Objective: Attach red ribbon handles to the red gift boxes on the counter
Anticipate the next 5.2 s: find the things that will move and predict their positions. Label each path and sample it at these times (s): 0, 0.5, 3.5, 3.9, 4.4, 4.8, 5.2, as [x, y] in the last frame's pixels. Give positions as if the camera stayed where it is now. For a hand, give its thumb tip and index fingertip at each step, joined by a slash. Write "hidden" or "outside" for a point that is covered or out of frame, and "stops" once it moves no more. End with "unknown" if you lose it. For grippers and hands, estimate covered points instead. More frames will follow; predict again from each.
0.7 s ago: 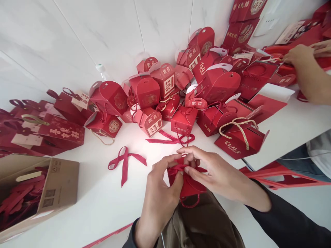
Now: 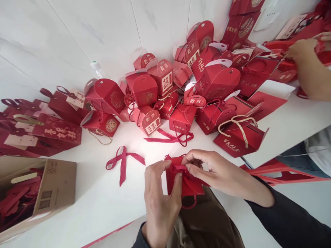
red gift box with gold rope handles: [239, 138] [239, 138] [239, 138] [239, 138] [239, 138] [239, 138] [198, 168]
left hand: [173, 171]/[171, 163] [165, 186]/[165, 173] outside unknown
right hand: [184, 165]/[183, 171] [195, 159]/[196, 166] [130, 177]/[126, 174] [144, 177]/[135, 176] [203, 176]/[196, 171] [243, 150]/[272, 130] [204, 178]/[212, 143]

